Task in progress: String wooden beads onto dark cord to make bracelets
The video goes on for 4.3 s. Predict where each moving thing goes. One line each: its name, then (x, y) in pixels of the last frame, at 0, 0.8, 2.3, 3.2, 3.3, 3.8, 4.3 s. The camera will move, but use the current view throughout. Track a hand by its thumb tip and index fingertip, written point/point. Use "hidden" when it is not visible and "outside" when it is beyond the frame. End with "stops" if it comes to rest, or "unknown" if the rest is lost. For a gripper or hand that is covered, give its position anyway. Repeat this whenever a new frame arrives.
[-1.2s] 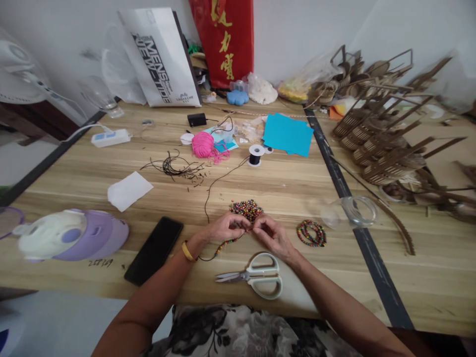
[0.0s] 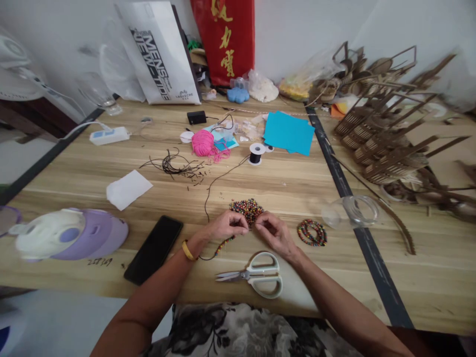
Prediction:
right hand: (258, 226)/(258, 229) (261, 218)/(256, 216) (255, 225)/(254, 225) (253, 230)/(253, 229) stops

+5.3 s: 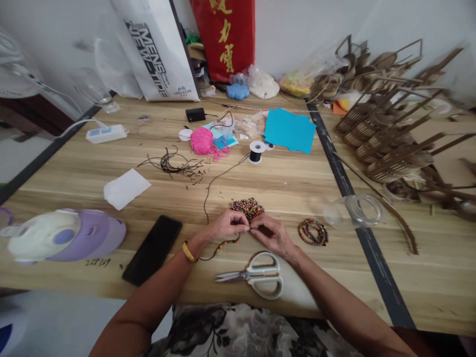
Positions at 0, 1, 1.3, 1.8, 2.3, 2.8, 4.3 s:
right hand: (252, 232)/(250, 231) (253, 231)/(252, 232) (253, 231)/(252, 233) (255, 231)/(253, 233) (255, 230)/(253, 232) (253, 234)/(250, 233) (253, 216)/(249, 216)

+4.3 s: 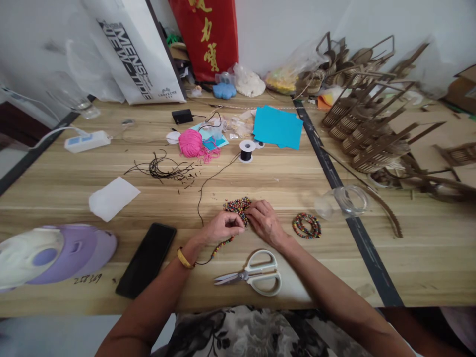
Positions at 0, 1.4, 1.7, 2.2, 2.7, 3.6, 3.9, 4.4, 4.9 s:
right hand: (248, 216)/(244, 215) (251, 223)/(246, 221) (250, 226)/(247, 224) (249, 228)/(246, 228) stops

